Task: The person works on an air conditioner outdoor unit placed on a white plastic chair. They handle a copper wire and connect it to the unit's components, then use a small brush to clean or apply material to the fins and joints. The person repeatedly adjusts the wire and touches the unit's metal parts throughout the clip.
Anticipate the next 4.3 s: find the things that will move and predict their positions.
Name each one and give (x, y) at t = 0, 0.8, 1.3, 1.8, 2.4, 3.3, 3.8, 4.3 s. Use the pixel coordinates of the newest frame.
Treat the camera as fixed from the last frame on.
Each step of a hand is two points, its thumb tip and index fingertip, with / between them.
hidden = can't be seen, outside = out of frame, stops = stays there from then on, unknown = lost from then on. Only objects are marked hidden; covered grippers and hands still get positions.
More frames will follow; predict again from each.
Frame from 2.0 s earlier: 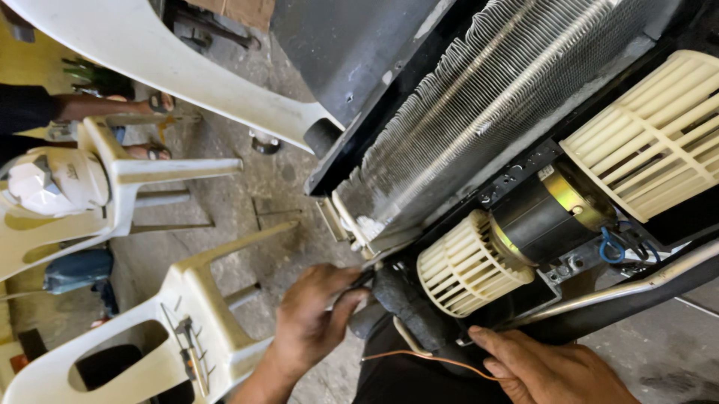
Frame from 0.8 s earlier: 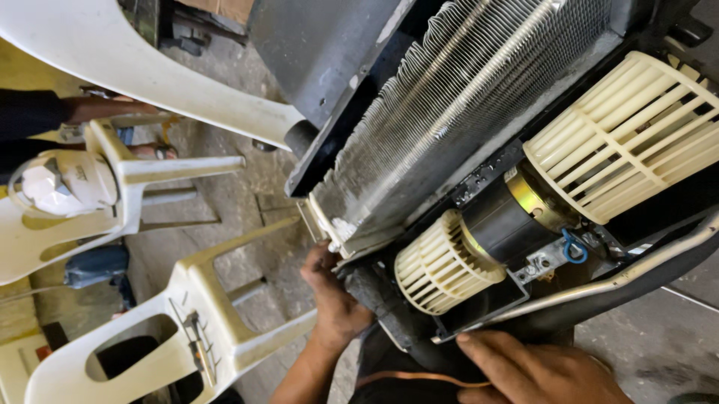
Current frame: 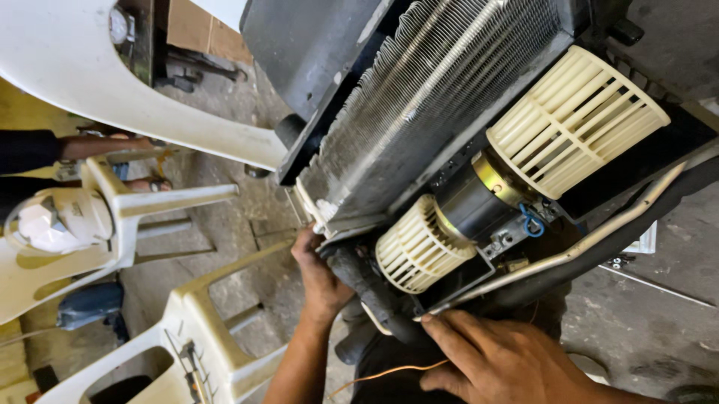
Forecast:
thin copper wire with small metal thermostat: (393, 369) (372, 319) (408, 294) (436, 293) (419, 302) (382, 245) (391, 243) (392, 239)
silver finned evaporator coil with black insulated hose: (418, 110) (418, 110) (418, 110) (418, 110) (418, 110) (399, 65) (416, 66) (419, 62)
left hand: (359, 246)/(316, 225) (370, 235)/(327, 201) (371, 228)/(300, 198) (377, 247)/(330, 196) (371, 245)/(303, 192) (378, 239)/(309, 187) (380, 262)/(314, 191) (392, 244)/(326, 181)
right hand: (431, 384)/(429, 316) (402, 312)/(408, 270) (415, 282)/(411, 258) (429, 292)/(448, 268) (418, 292)/(434, 272) (379, 269)/(408, 242) (387, 269)/(416, 239) (390, 275)/(428, 242)

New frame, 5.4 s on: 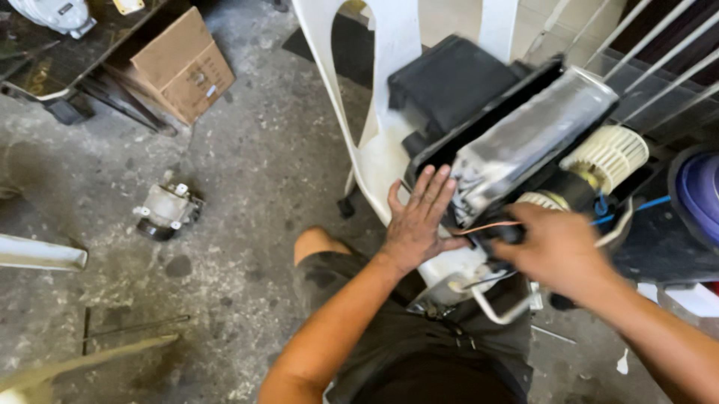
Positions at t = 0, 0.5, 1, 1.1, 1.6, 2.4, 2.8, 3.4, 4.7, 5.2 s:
thin copper wire with small metal thermostat: (486, 227) (504, 212) (584, 199) (609, 222) (574, 275) (597, 272) (601, 271) (578, 250) (553, 230) (539, 240)
silver finned evaporator coil with black insulated hose: (530, 135) (545, 137) (556, 130) (547, 127) (546, 127) (547, 128) (548, 126) stops
left hand: (464, 244)/(452, 178) (474, 237)/(451, 170) (485, 227)/(463, 155) (487, 224)/(461, 156) (488, 224)/(457, 161) (485, 224)/(458, 162) (486, 224)/(457, 160) (487, 222)/(457, 162) (484, 218)/(458, 161) (490, 219)/(461, 157)
right hand: (492, 247)/(507, 214) (515, 235)/(531, 207) (613, 208)/(598, 181) (647, 232)/(623, 206) (622, 315)/(626, 292) (642, 331)/(646, 288) (648, 330)/(646, 284) (605, 296)/(610, 269) (569, 259)/(584, 254) (562, 266)/(568, 270)

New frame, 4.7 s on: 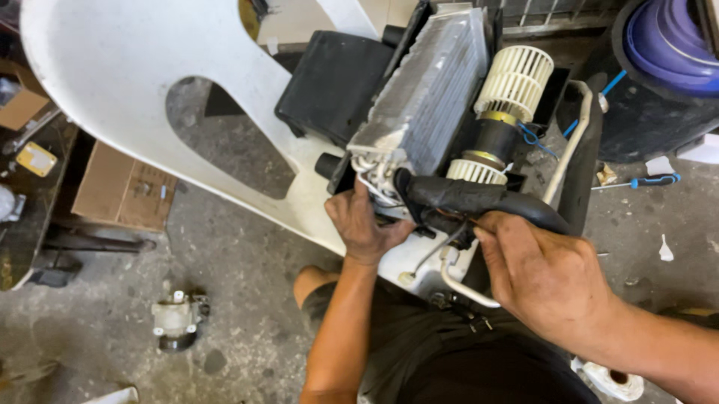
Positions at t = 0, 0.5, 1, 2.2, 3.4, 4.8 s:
thin copper wire with small metal thermostat: (455, 215) (464, 217) (460, 211) (459, 214) hidden (576, 267)
silver finned evaporator coil with black insulated hose: (424, 92) (419, 99) (405, 106) (409, 111) (408, 114) (402, 113)
left hand: (418, 210)/(359, 176) (418, 211)/(361, 170) (420, 218)/(356, 171) (413, 212)/(358, 168) (407, 207)/(351, 169) (402, 212)/(347, 174)
right hand: (482, 237)/(491, 226) (491, 235)/(503, 232) (488, 227)/(493, 219) (507, 243)/(494, 221) outside (554, 237)/(544, 224)

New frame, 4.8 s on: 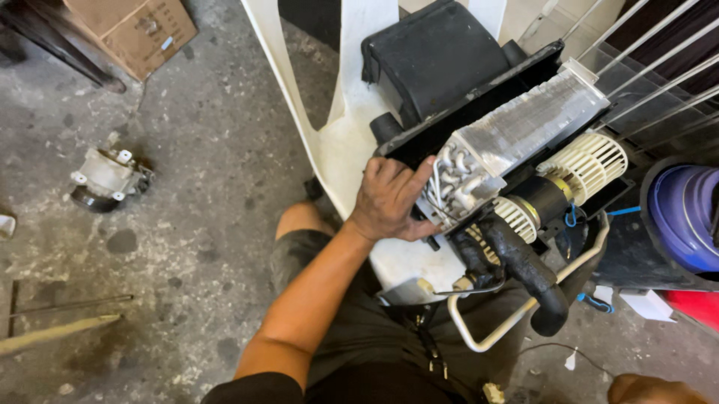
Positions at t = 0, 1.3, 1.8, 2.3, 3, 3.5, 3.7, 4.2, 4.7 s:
thin copper wire with small metal thermostat: (567, 348) (545, 249) (542, 247) (533, 234) (494, 227) (486, 224) (470, 223) (459, 224) (510, 252)
silver finned evaporator coil with black insulated hose: (519, 132) (524, 129) (522, 129) (520, 132) (503, 129) (495, 132) (507, 149) (510, 148) (505, 140)
left hand: (448, 217)/(428, 153) (442, 220)/(421, 155) (442, 221)/(421, 155) (443, 220)/(423, 155) (443, 221)/(419, 152) (435, 229)/(414, 150) (424, 224)/(419, 173) (425, 220)/(418, 201) (424, 213)/(418, 201)
right hand: (564, 314)/(558, 298) (557, 275)/(542, 270) (555, 271)/(545, 270) (568, 263)/(541, 224) (551, 272)/(532, 256) (515, 252)/(498, 239) (499, 247)/(485, 248) (493, 245)/(479, 248) (533, 261)/(520, 247)

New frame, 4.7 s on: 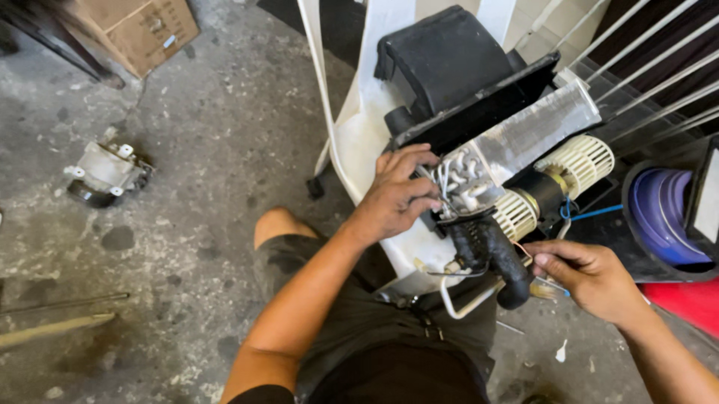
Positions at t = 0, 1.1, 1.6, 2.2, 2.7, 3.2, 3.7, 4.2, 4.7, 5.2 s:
thin copper wire with small metal thermostat: (519, 248) (439, 196) (433, 189) (425, 174) (423, 180) (424, 145) (411, 130) (415, 121) (406, 113) (413, 117)
silver finned evaporator coil with black insulated hose: (519, 139) (537, 134) (537, 134) (537, 134) (537, 134) (537, 134) (537, 134) (518, 126) (511, 123) (515, 133)
left hand: (438, 209)/(433, 198) (423, 174)/(415, 168) (398, 141)/(394, 139) (404, 136)/(412, 136) (356, 94)/(366, 93) (437, 191)/(432, 177) (530, 332)/(503, 271) (530, 306)/(524, 264) (518, 289)/(532, 264) (489, 293)/(493, 279)
right hand: (540, 259)/(526, 245) (522, 262)/(511, 245) (554, 265)/(556, 241) (562, 273)/(545, 248) (529, 264)/(531, 239) (520, 285)/(527, 256) (526, 288)/(527, 254) (541, 267)/(521, 223) (521, 250)/(512, 228) (501, 293)/(538, 228)

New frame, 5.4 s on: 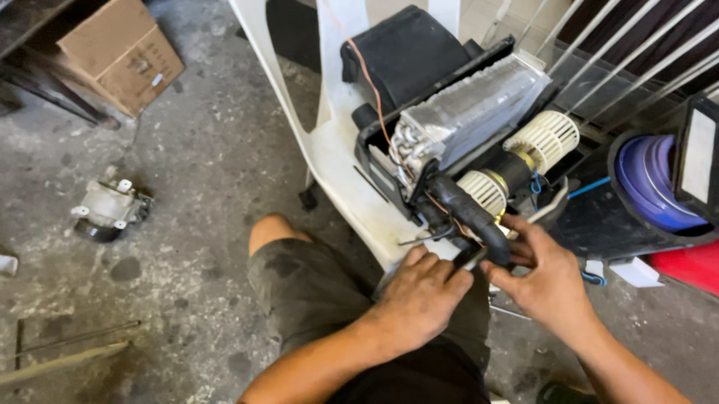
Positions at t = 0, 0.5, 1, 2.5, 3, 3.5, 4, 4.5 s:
left hand: (456, 294)/(461, 282) (453, 299)/(462, 288) (452, 297)/(464, 284) (449, 303)/(461, 286) (452, 294)/(454, 286) (453, 261)/(456, 237) (420, 228)/(427, 217) (441, 238)/(444, 229)
right hand: (484, 268)/(507, 216) (510, 240)/(499, 223) (504, 232)/(506, 226) (501, 270)/(494, 217) (472, 267)/(463, 225) (473, 260)/(459, 228) stops

